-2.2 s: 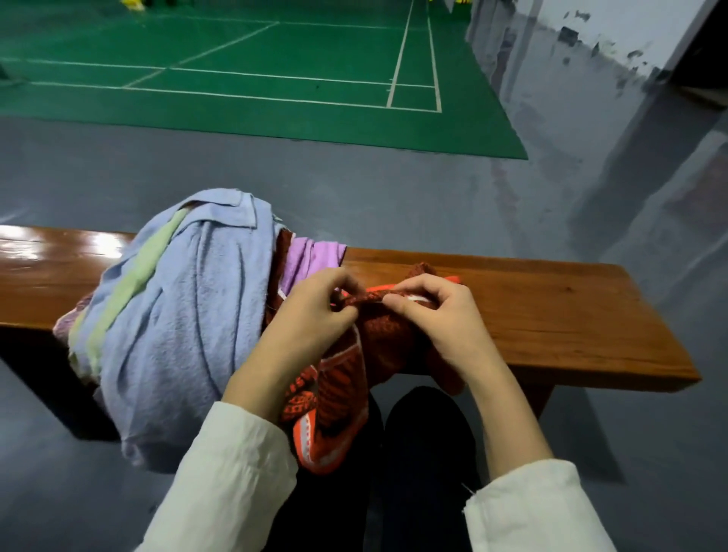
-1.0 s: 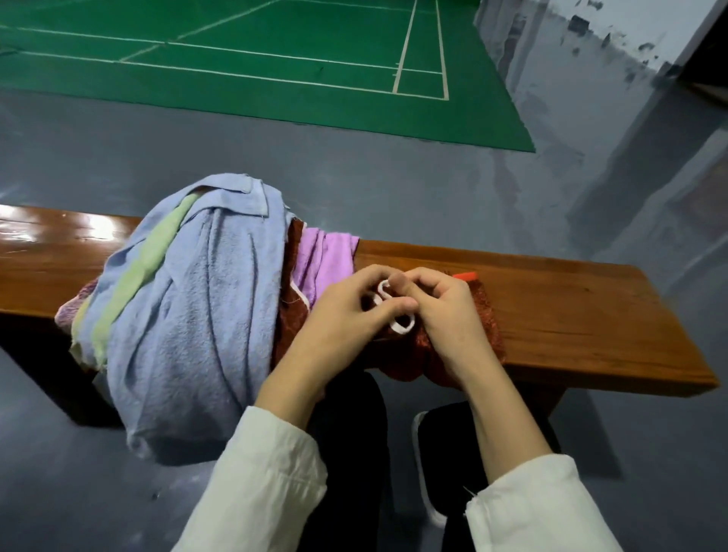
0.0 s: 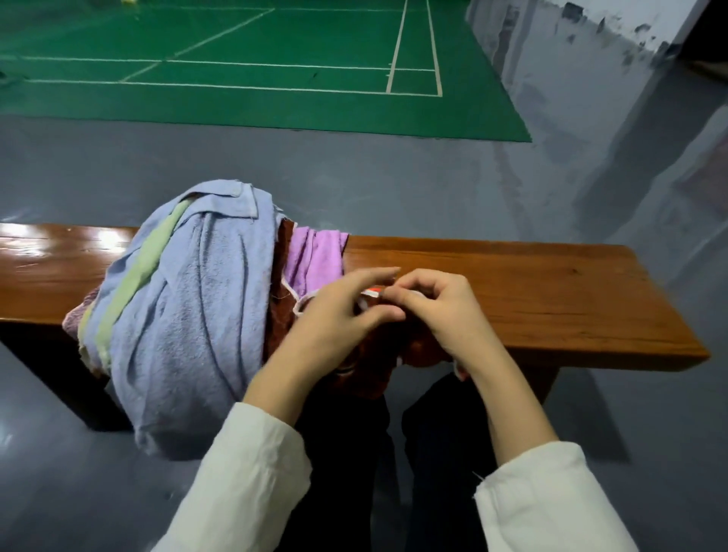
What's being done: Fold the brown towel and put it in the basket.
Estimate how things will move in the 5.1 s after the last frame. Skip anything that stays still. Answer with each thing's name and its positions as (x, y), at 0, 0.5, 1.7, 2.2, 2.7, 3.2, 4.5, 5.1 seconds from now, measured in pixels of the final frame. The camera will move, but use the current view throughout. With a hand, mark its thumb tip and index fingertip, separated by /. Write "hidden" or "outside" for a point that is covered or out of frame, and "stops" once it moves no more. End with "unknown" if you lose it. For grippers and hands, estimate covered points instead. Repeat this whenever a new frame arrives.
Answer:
brown patterned towel: (375, 355) (358, 338) (390, 343) (385, 336) (402, 299) (399, 301) (410, 315) (420, 306)
left hand: (399, 310)/(399, 276) (322, 277)/(319, 287) (388, 267)/(369, 287) (404, 288)/(365, 301) (327, 272)/(294, 307) (261, 220)/(238, 192) (308, 297)/(307, 297) (334, 269)/(340, 273)
right hand: (386, 291)/(389, 301) (442, 300)/(434, 293) (414, 262)/(392, 284) (461, 254)/(431, 256) (514, 149)/(491, 165) (601, 168)/(579, 162) (560, 308)/(547, 303) (343, 283)/(345, 281)

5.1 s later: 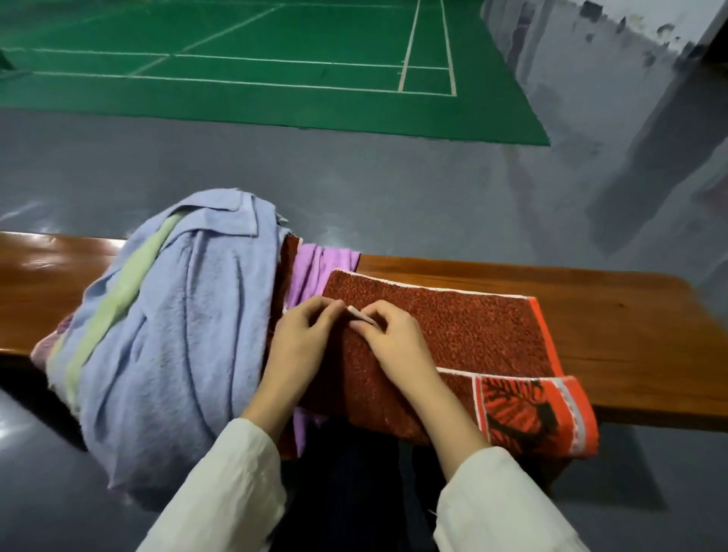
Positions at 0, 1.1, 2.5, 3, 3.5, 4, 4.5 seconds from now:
brown patterned towel: (444, 353) (419, 374) (494, 325) (428, 363) (454, 296) (417, 364) (409, 344)
left hand: (342, 305)/(349, 310) (398, 298)/(402, 287) (372, 182)/(362, 141) (352, 128)/(369, 136) (371, 251)/(377, 257) (383, 336)/(376, 356) (365, 318)/(358, 324)
right hand: (352, 321)/(354, 318) (408, 292)/(412, 293) (704, 121)/(672, 142) (589, 102)/(561, 132) (557, 247)/(552, 256) (464, 364)/(463, 359) (445, 321)/(466, 318)

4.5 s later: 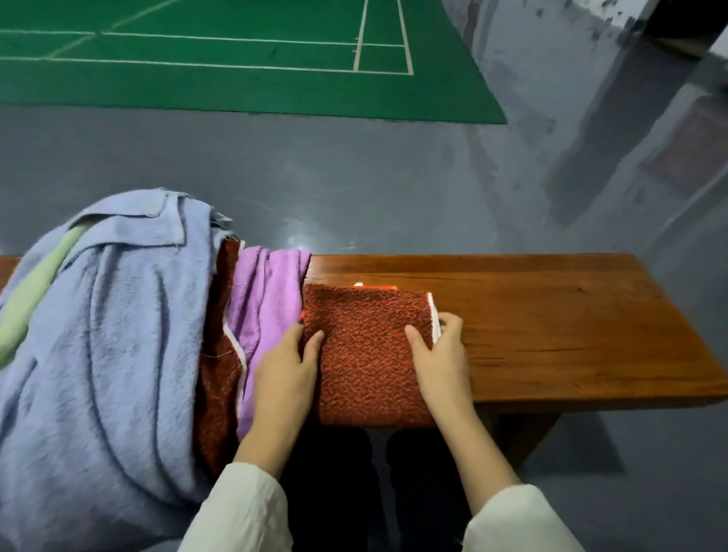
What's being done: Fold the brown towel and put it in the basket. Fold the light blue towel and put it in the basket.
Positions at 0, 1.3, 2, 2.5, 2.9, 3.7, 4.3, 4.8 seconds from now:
brown patterned towel: (369, 355) (611, 456) hidden hidden outside outside hidden hidden
left hand: (318, 330)/(311, 337) (525, 364)/(516, 354) outside outside outside outside (600, 394)/(575, 381) (209, 391)/(202, 387)
right hand: (406, 326)/(429, 319) (693, 416)/(706, 426) unknown

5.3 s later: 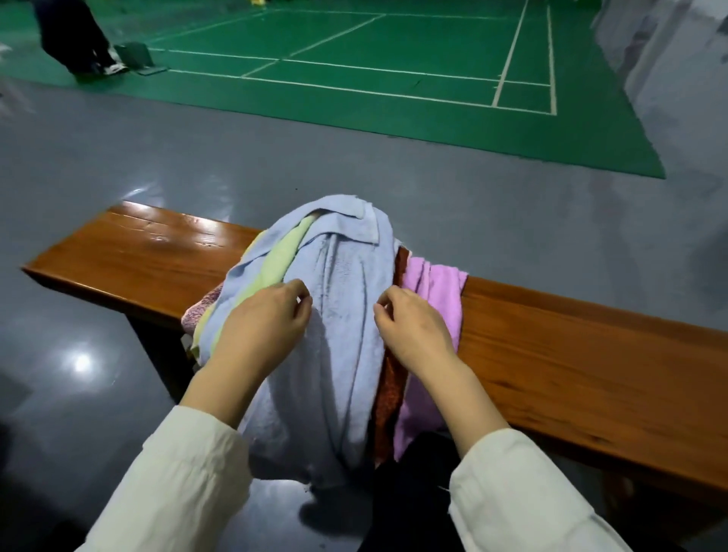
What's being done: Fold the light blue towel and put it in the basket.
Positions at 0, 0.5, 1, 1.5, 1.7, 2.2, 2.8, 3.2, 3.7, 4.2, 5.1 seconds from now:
light blue towel: (339, 336) (343, 336) (372, 360) (485, 386) (549, 420) (549, 411) (534, 433) (528, 419) (520, 443) (507, 459) (503, 456)
left hand: (308, 291)/(305, 295) (311, 307)/(304, 308) (373, 301)/(352, 319) (549, 358)/(513, 333) (568, 353)/(545, 328) (583, 429)/(542, 406) (529, 435)/(520, 426) (549, 450)/(555, 462) (449, 421)/(456, 421) (498, 434)/(502, 448) (388, 389)/(390, 426)
right hand: (380, 302)/(383, 307) (369, 307)/(380, 318) (406, 288)/(372, 313) (541, 337)/(511, 327) (641, 382)/(609, 374) (587, 430)/(581, 390) (576, 453)/(576, 438) (561, 459)/(578, 444) (647, 441)/(643, 447) (513, 431)/(512, 436) (665, 436)/(657, 438)

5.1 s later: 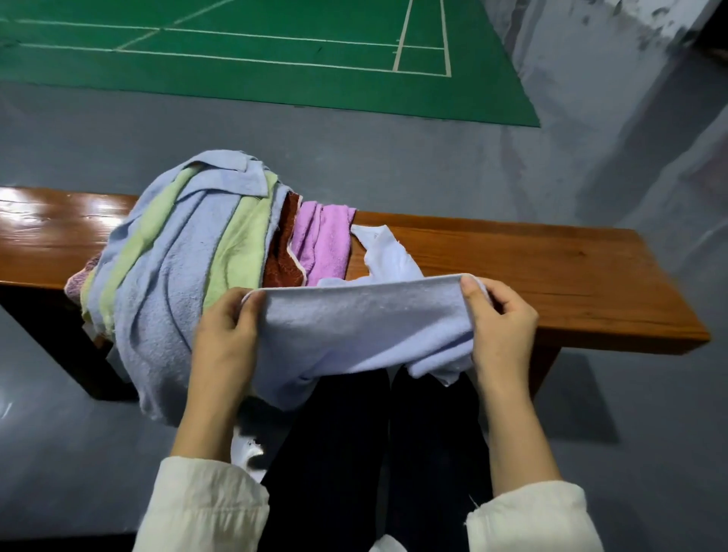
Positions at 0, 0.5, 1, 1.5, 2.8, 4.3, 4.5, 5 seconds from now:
light blue towel: (364, 324) (380, 316) (356, 327) (371, 318) (348, 330) (393, 332) (396, 332) (376, 351)
left hand: (260, 289)/(262, 315) (420, 322)/(407, 314) (320, 296)/(312, 286) (368, 315)/(356, 324) (316, 285)/(312, 290) (402, 301)/(395, 301) (407, 307)/(397, 309) (346, 340)/(304, 341)
right hand: (464, 276)/(459, 279) (402, 301)/(408, 325) (396, 317)/(396, 329) (404, 332)/(392, 327) (415, 310)/(402, 302) (413, 306)/(404, 298) (419, 302)/(406, 293) (461, 317)/(458, 305)

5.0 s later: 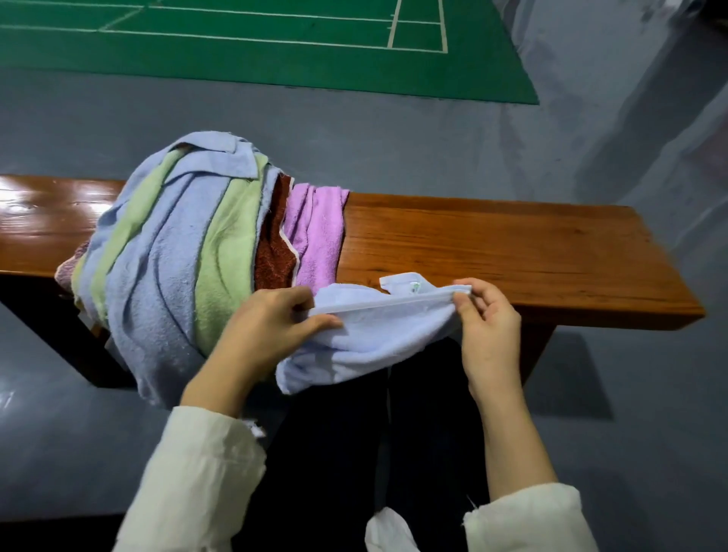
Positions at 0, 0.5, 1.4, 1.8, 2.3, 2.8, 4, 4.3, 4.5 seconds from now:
light blue towel: (370, 330) (354, 333) (351, 313) (357, 324) (357, 326) (356, 308) (432, 75) (459, 136) (415, 267)
left hand: (339, 319)/(297, 322) (243, 311)/(225, 326) (227, 283)/(221, 283) (247, 306)/(242, 306) (245, 311)/(238, 314) (229, 251)/(224, 252) outside (270, 81)/(285, 87) (281, 248)/(295, 250)
right hand: (454, 295)/(451, 282) (499, 303)/(495, 295) (488, 260)/(488, 248) (494, 269)/(494, 258) (498, 280)/(497, 271) (515, 256)/(512, 246) outside (677, 124)/(673, 108) (580, 274)/(576, 262)

